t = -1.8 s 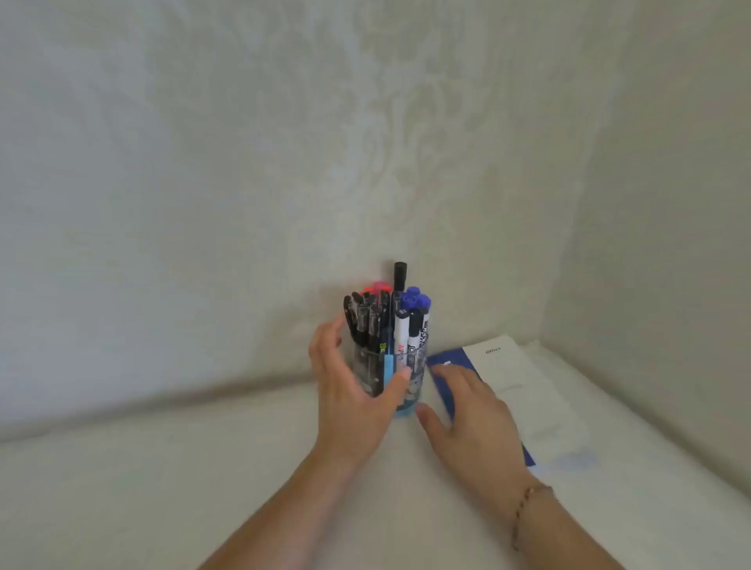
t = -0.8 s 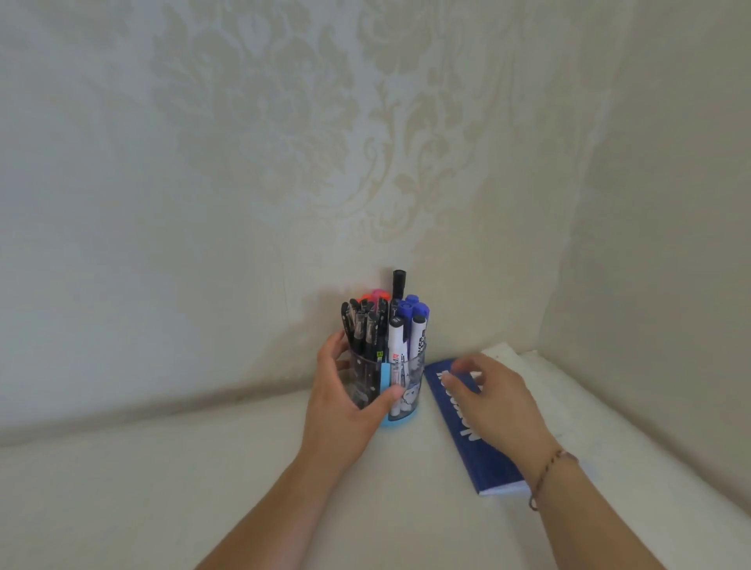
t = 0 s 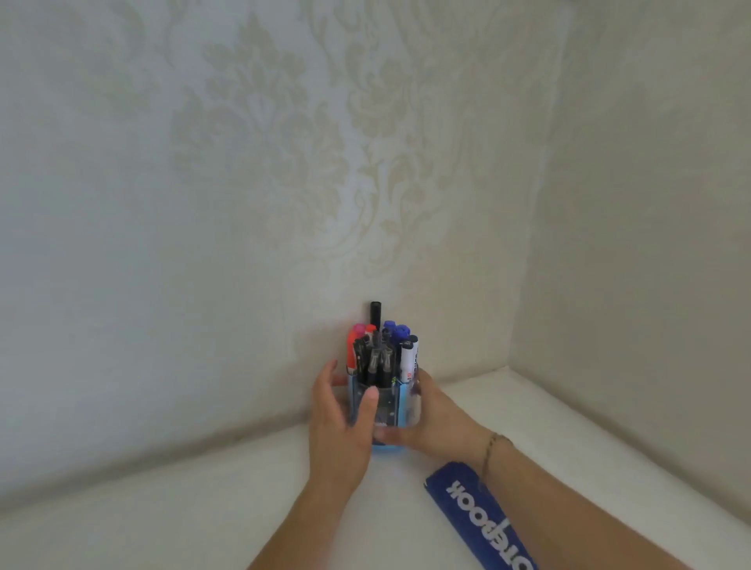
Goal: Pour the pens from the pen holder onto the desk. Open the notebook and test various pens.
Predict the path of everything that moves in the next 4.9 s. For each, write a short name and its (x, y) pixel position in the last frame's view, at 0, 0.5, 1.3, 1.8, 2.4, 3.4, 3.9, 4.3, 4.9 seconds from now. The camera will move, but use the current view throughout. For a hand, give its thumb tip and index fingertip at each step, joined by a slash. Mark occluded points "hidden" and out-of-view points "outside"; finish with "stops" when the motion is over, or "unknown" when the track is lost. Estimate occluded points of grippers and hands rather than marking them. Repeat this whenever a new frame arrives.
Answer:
blue translucent pen holder: (383, 414) (423, 405) (429, 376) (460, 359) (510, 349) (539, 382) stops
blue and white notebook: (516, 525) (516, 525) (516, 525) (516, 525) (516, 525) (565, 558) outside outside outside
bunch of assorted pens and markers: (381, 355) (387, 400) (394, 408) (400, 412) (413, 417) (398, 423) stops
white marker with blue cap: hidden hidden hidden (405, 443) (402, 437) (363, 444) (343, 448) stops
white marker with black cap: (375, 330) (364, 382) (313, 446) (304, 464) stops
left hand: (375, 389)/(342, 359) (397, 406)/(333, 344) (421, 448)/(376, 367) (431, 467)/(381, 373) (429, 455)/(404, 397) (429, 472)/(435, 460) outside outside outside
right hand: (370, 441)/(394, 378) (428, 444)/(416, 361) (481, 387)/(426, 347) (511, 383)/(457, 336) (513, 390)/(519, 315) (566, 532)/(595, 545) (598, 478)/(573, 487) (588, 504)/(561, 481) (524, 558)/(504, 496)

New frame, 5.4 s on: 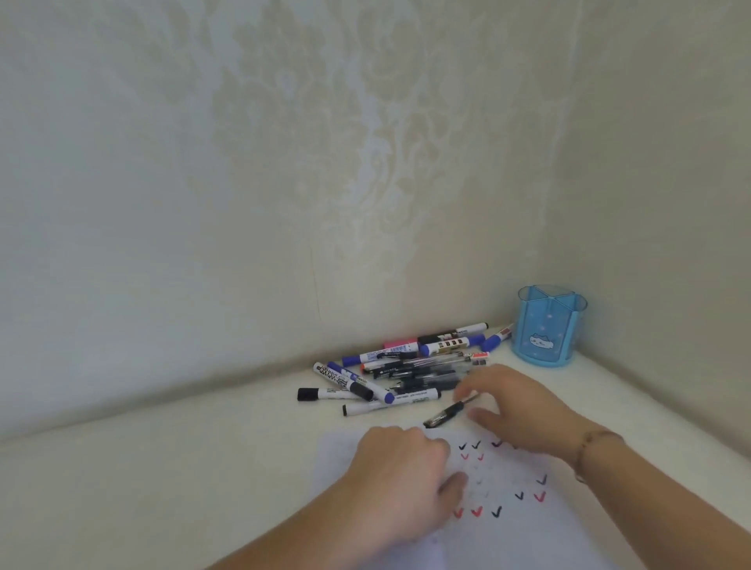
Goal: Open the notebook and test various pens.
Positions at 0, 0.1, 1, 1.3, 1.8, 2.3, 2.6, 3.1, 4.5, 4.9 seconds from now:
clear gel pen with black grip: (460, 407) (459, 406) (498, 406) (542, 411) (552, 450) (541, 450) (569, 416) (541, 415) (601, 401) (601, 401)
white marker with white cap and black end: (391, 402) (391, 402) (391, 402) (391, 402) (391, 402) (391, 402) (391, 402) (391, 402) (475, 395) (535, 413)
left hand: (470, 462)/(435, 451) (457, 460)/(431, 455) (490, 415)/(479, 406) (492, 419)/(494, 423) (441, 388)/(454, 387) (453, 387)/(467, 371) (463, 393)/(472, 387) (474, 401)/(491, 378) (472, 394)/(467, 385) (487, 414)/(488, 404)
right hand: (464, 411)/(449, 399) (452, 401)/(441, 389) (497, 413)/(502, 397) (487, 405)/(507, 419) (486, 446)/(519, 465) (499, 457)/(534, 466) (503, 396)/(530, 417) (505, 404)/(517, 414) (491, 428)/(482, 384) (500, 418)/(511, 412)

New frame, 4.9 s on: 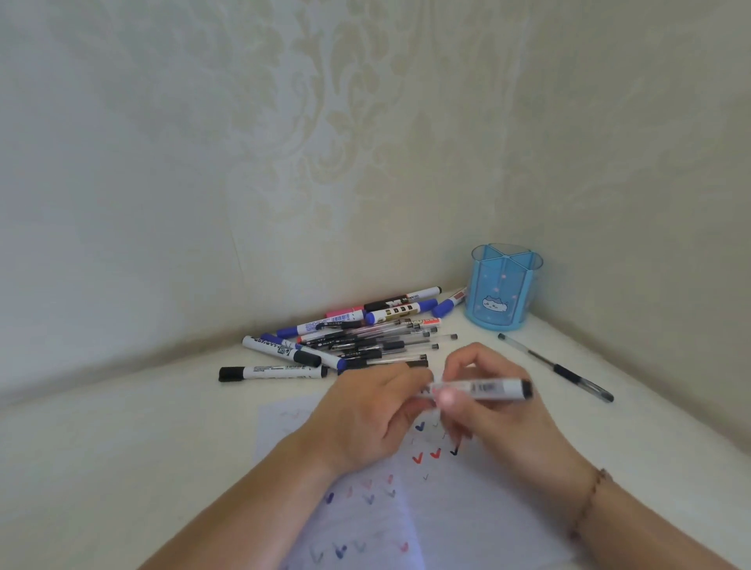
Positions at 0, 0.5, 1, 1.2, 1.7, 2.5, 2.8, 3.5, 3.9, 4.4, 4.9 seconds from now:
white marker with white cap and black end: (472, 390) (493, 387) (489, 414) (490, 414) (499, 386) (469, 380) (472, 382) (522, 360) (547, 359) (550, 366) (550, 366)
white marker with blue cap: (309, 351) (309, 351) (309, 351) (309, 351) (309, 351) (309, 351) (309, 351) (319, 359) (326, 355) (417, 367) (471, 380)
left hand: (428, 388)/(431, 376) (399, 374)/(403, 349) (406, 374)/(404, 337) (414, 385)/(410, 348) (418, 386)/(410, 363) (431, 391)/(427, 375) (429, 387)/(426, 375) (316, 371)/(339, 346) (340, 364)/(344, 353) (421, 374)/(414, 350) (436, 394)/(422, 375)
right hand: (438, 395)/(452, 386) (446, 379)/(450, 387) (448, 413)/(490, 433) (455, 420)/(495, 432) (478, 376)/(470, 382) (454, 376)/(451, 380) (452, 377)/(446, 378) (529, 366)/(541, 367) (548, 366)/(565, 350) (440, 367)/(435, 357) (440, 376)/(453, 384)

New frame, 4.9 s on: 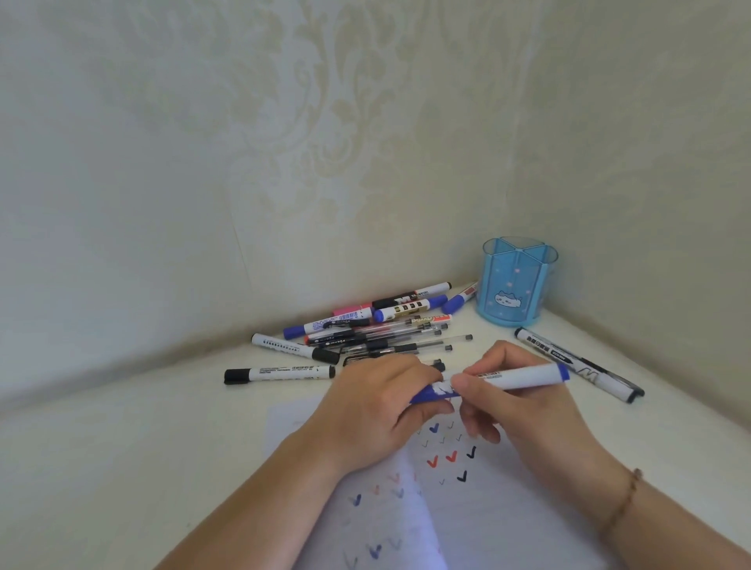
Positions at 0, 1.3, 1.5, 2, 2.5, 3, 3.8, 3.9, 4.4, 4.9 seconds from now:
white marker with blue cap: (493, 382) (496, 409) (495, 419) (540, 401) (529, 411) (539, 387) (504, 382) (501, 388) (404, 368) outside
left hand: (451, 395)/(436, 375) (456, 405)/(439, 404) (456, 410)/(452, 399) (421, 383)/(436, 359) (437, 407)/(436, 388) (437, 392)/(436, 370) (452, 385)/(451, 368) (446, 391)/(442, 376) (371, 409)/(391, 352) outside
right hand: (457, 378)/(471, 385) (447, 410)/(472, 413) (451, 423)/(472, 415) (471, 405)/(520, 430) (478, 418)/(519, 435) (501, 379)/(492, 381) (480, 357)/(493, 384) (465, 370)/(480, 392) (508, 286)/(497, 302) outside

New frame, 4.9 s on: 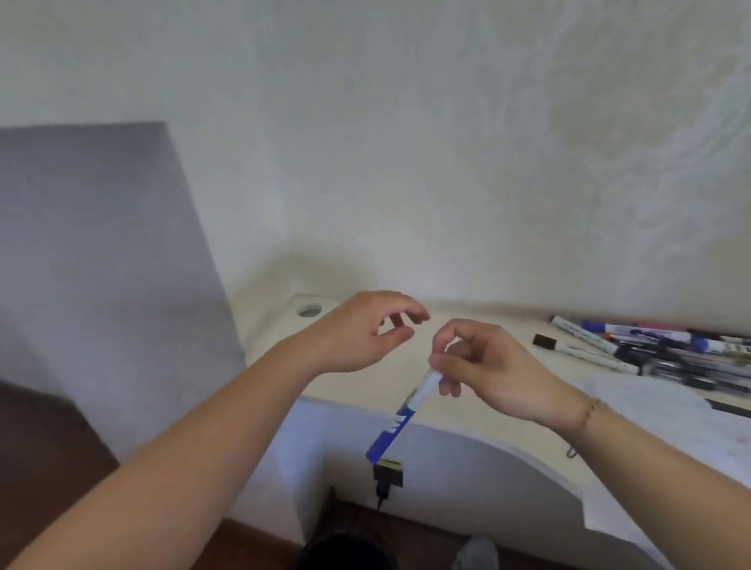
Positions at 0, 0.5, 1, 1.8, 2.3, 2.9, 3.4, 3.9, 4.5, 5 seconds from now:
left hand: (411, 327)/(428, 319) (334, 339)/(349, 326) (721, 348)/(740, 335) outside outside outside outside outside outside outside
right hand: (430, 357)/(439, 363) (364, 357)/(368, 354) outside outside outside outside outside outside outside outside

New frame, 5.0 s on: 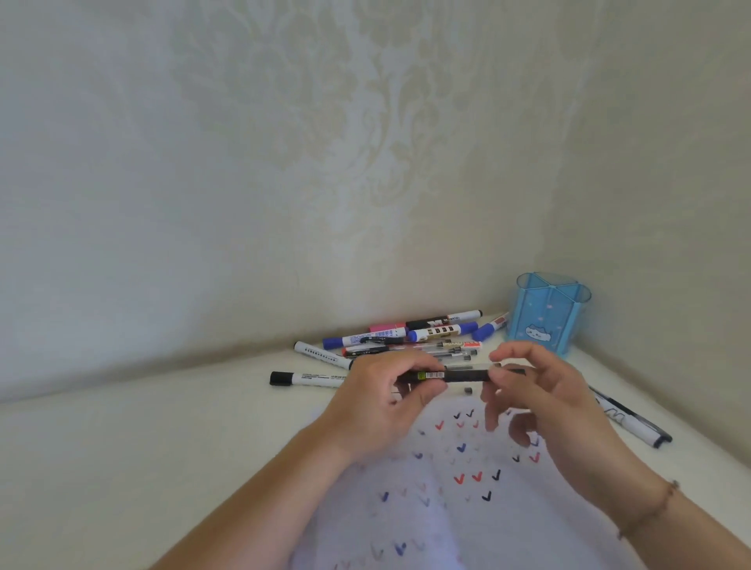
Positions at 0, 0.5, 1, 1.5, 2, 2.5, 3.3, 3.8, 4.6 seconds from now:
slim black highlighter with yellow tip: (467, 375) (128, 400) outside hidden hidden hidden hidden hidden hidden
white marker with black cap: (312, 380) (312, 380) (312, 380) (312, 380) (339, 381) (563, 388) (592, 419) (589, 455) (590, 433)
left hand: (445, 380)/(445, 365) (100, 410)/(113, 379) outside (58, 437)/(67, 424) (327, 375)/(324, 368) (523, 388)/(528, 384) (473, 448)/(459, 430) (459, 431)/(471, 424) (486, 431)/(491, 407)
right hand: (488, 369)/(485, 363) (209, 344)/(206, 357) outside (217, 348)/(212, 356) (459, 377)/(454, 377) (518, 363)/(536, 409) (558, 397)/(552, 426) (532, 445)/(578, 474) (580, 429)/(547, 420)

